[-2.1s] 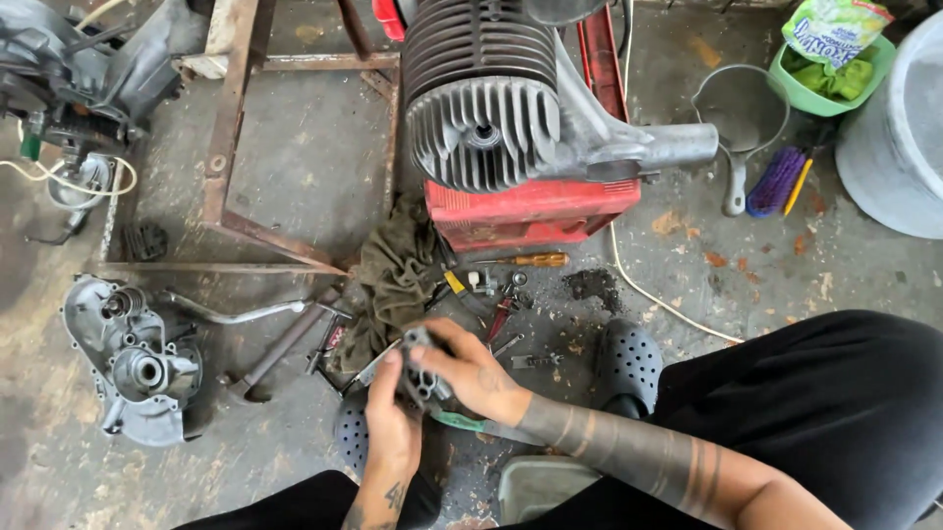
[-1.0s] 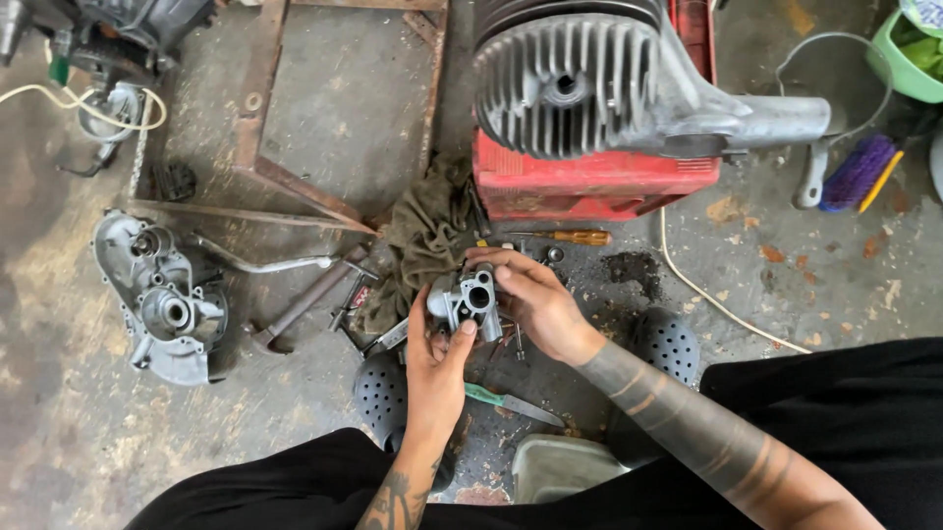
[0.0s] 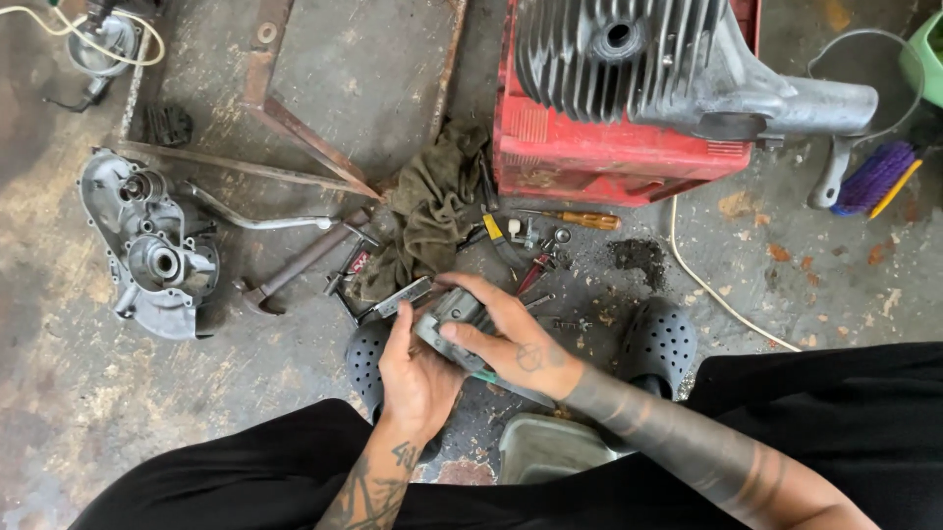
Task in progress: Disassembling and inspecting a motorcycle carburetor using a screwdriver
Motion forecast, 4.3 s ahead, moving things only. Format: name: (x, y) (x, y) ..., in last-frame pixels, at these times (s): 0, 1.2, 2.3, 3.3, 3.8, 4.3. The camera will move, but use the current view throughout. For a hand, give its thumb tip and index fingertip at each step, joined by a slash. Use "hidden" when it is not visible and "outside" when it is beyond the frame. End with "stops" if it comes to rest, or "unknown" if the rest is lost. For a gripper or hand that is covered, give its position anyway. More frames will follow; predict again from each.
grey metal carburetor body: (454, 324) (446, 336) (455, 333) (424, 309) (374, 305) (367, 314)
throttle slide with spring and cap: (569, 324) (569, 324) (569, 324) (538, 311) (474, 345) (425, 389)
left hand: (402, 304)/(449, 292) (432, 311)/(435, 310) (435, 303)/(445, 297) (382, 278)/(416, 281) (303, 290)/(352, 272) (293, 306)/(344, 273)
right hand: (445, 334)/(437, 280) (568, 322)/(570, 311) (552, 332)/(553, 303) (540, 322)/(539, 297) (475, 327)/(476, 308) (444, 389)/(447, 358)

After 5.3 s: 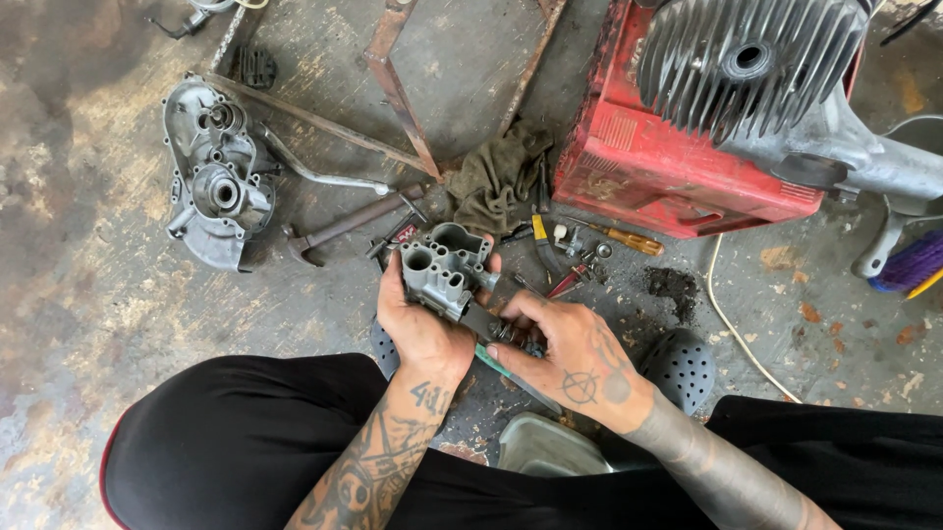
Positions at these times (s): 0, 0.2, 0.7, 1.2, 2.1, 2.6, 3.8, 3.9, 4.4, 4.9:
grey metal carburetor body: (445, 271) (453, 272) (457, 274) (409, 265) (405, 267) (395, 267) (404, 266) (404, 265) (412, 268) (441, 282)
throttle slide with spring and cap: (501, 328) (504, 331) (509, 327) (483, 321) (477, 327) (470, 328) (473, 325) (474, 325) (485, 323) (517, 343)
left hand: (388, 248)/(440, 223) (395, 251)/(445, 228) (396, 252)/(450, 231) (351, 257)/(408, 220) (345, 258)/(399, 220) (336, 260)/(393, 218) (344, 262)/(394, 222) (342, 260)/(393, 221) (351, 263)/(403, 225) (376, 278)/(420, 235)
right hand: (494, 351)/(505, 322) (495, 352)/(510, 323) (491, 360)/(500, 306) (493, 364)/(505, 310) (493, 373)/(496, 312) (490, 372)/(493, 316) (482, 365)/(493, 314) (482, 365)/(492, 315) (485, 361)/(490, 311) (490, 362)/(500, 322)

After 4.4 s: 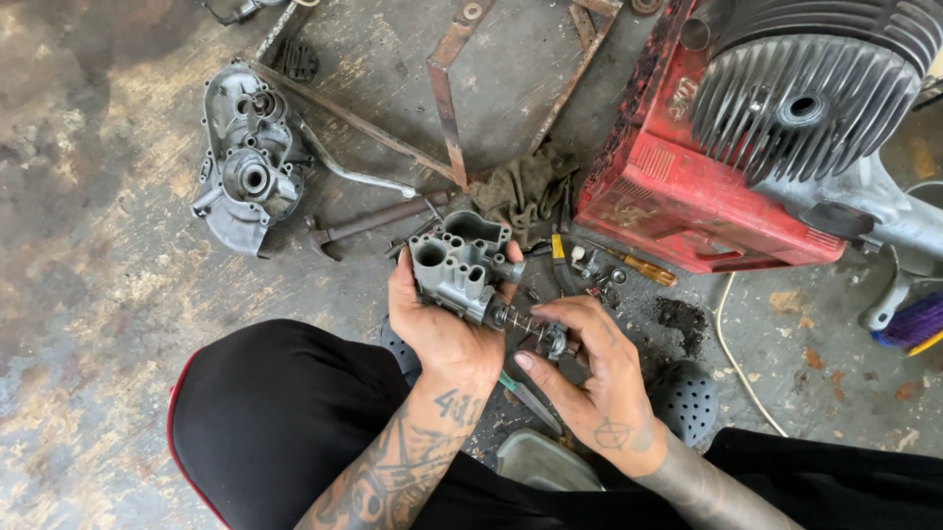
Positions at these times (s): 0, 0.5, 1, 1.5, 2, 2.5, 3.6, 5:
grey metal carburetor body: (461, 265) (492, 281) (473, 265) (441, 257) (468, 258) (488, 267) (524, 274) (654, 517)
throttle slide with spring and cap: (528, 325) (557, 348) (540, 329) (517, 319) (538, 321) (534, 323) (562, 320) outside
left hand: (404, 254)/(458, 223) (430, 270)/(477, 233) (412, 260)/(469, 218) (378, 249)/(441, 206) (400, 250)/(460, 209) (421, 255)/(474, 220) (464, 263)/(535, 226) (549, 419)/(639, 395)
right hand: (523, 363)/(535, 314) (527, 364)/(542, 327) (511, 349)/(522, 304) (528, 366)/(558, 320) (538, 360)/(569, 318) (526, 357)/(554, 318) (541, 342)/(576, 309) outside

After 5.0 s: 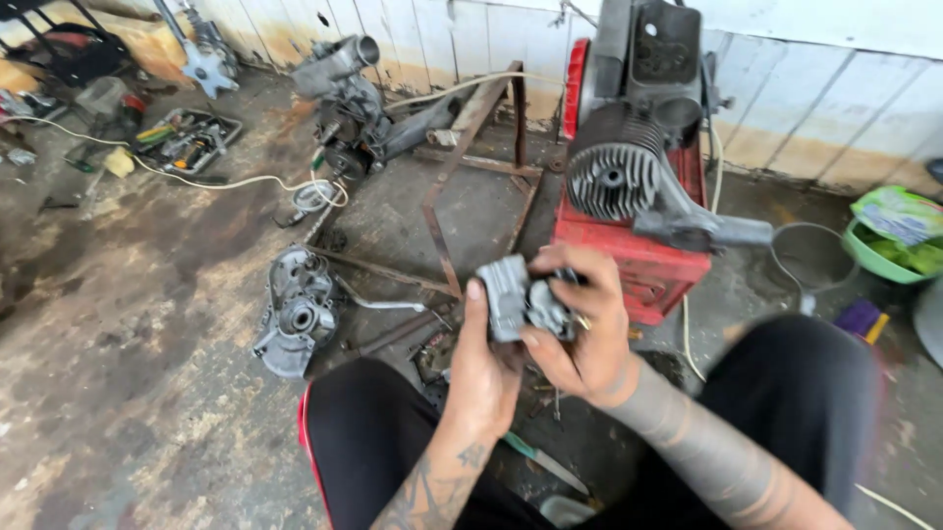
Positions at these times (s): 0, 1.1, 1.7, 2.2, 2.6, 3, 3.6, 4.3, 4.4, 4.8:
grey metal carburetor body: (516, 299) (553, 299) (564, 285) (567, 303) (567, 306) (581, 295) (582, 295) (576, 304) stops
throttle slide with spring and cap: (547, 306) hidden hidden (556, 311) (556, 316) (564, 311) (566, 310) (555, 318) stops
left hand: (466, 281)/(518, 276) (525, 317)/(526, 352) (552, 343)/(535, 318) (555, 332)/(555, 286) (562, 333)/(558, 291) (574, 334)/(575, 275) (580, 330)/(575, 283) (574, 335)/(561, 308) (575, 337)/(561, 311) (576, 346)/(565, 310)
right hand: (523, 331)/(554, 287) (568, 282)/(574, 258) (546, 304)/(565, 274) (551, 321)/(561, 287) (553, 329)/(561, 293) (567, 328)/(571, 297) (573, 331)/(582, 293) (573, 340)/(573, 292) stops

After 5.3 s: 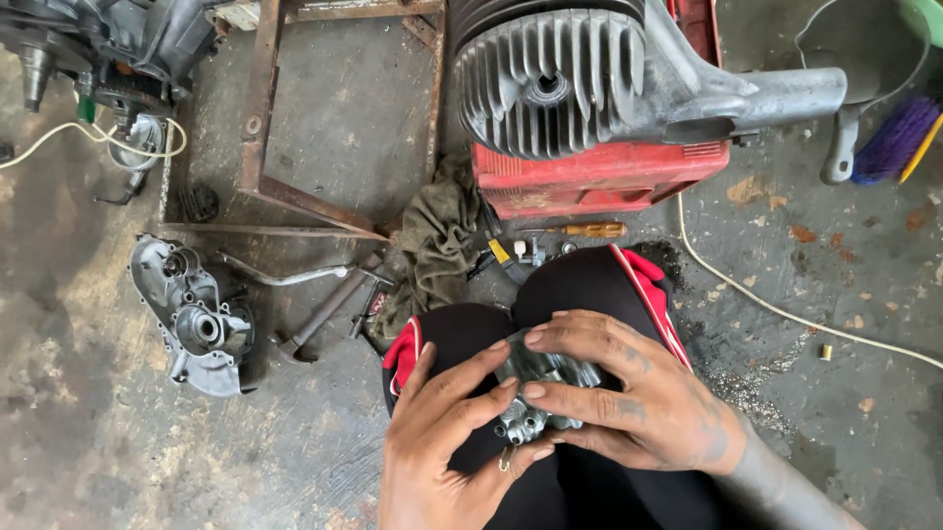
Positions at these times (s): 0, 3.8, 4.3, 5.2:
grey metal carburetor body: (545, 386) (452, 470) (477, 411) (459, 408)
throttle slide with spring and cap: (520, 423) hidden (455, 453) (451, 458)
small dark screw: hidden (651, 292) (592, 441) hidden
left hand: (549, 454)/(518, 399) (421, 505)/(409, 459) (481, 471)/(451, 427) (461, 476)/(442, 420)
right hand: (549, 439)/(527, 389) (665, 291)/(668, 277) (607, 449)/(605, 429) (497, 455)/(487, 442)

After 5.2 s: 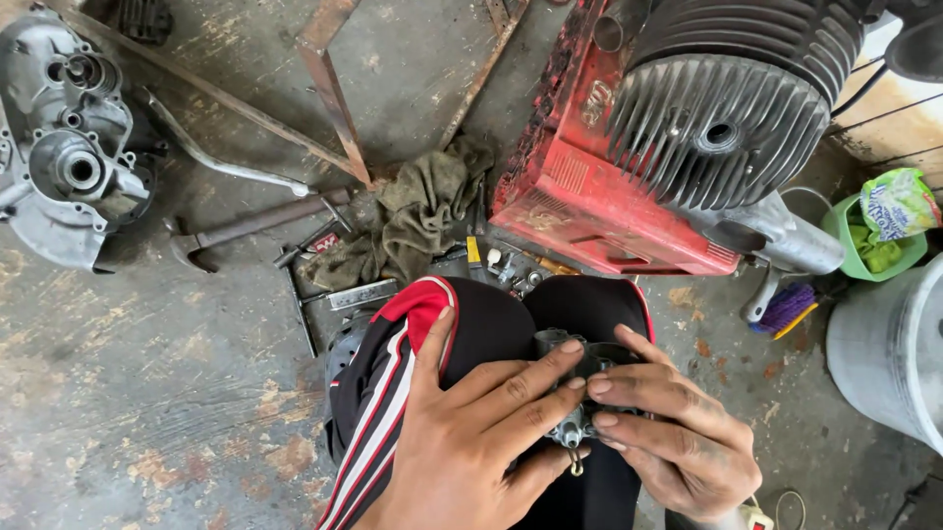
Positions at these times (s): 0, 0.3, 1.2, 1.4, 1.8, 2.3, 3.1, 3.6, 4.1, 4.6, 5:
grey metal carburetor body: (582, 383) (583, 382) (590, 381) (590, 382) (591, 381) (595, 385) (599, 382) (604, 382) (605, 380) (605, 377) (535, 412)
throttle slide with spring and cap: (570, 431) (573, 430) (574, 426) (573, 424) (572, 421) (573, 423) (576, 421) (581, 422) (584, 420) (589, 418) (497, 456)
left hand: (567, 454)/(581, 389) (569, 446)/(581, 387) (571, 449)/(585, 390) (577, 447)/(588, 387) (579, 451)/(587, 386) (580, 453)/(586, 392) (586, 448)/(589, 388) (591, 447)/(595, 390) (599, 448)/(598, 390) (604, 443)/(605, 385) (519, 453)/(504, 410)
right hand: (608, 442)/(604, 426) (588, 451)/(589, 429) (593, 444)/(593, 425) (586, 445)/(597, 423) (586, 441)/(599, 421) (592, 448)/(593, 422) (588, 439)/(598, 419) (597, 444)/(596, 415) (595, 445)/(597, 409) (602, 433)/(600, 413) (685, 422)/(719, 373)

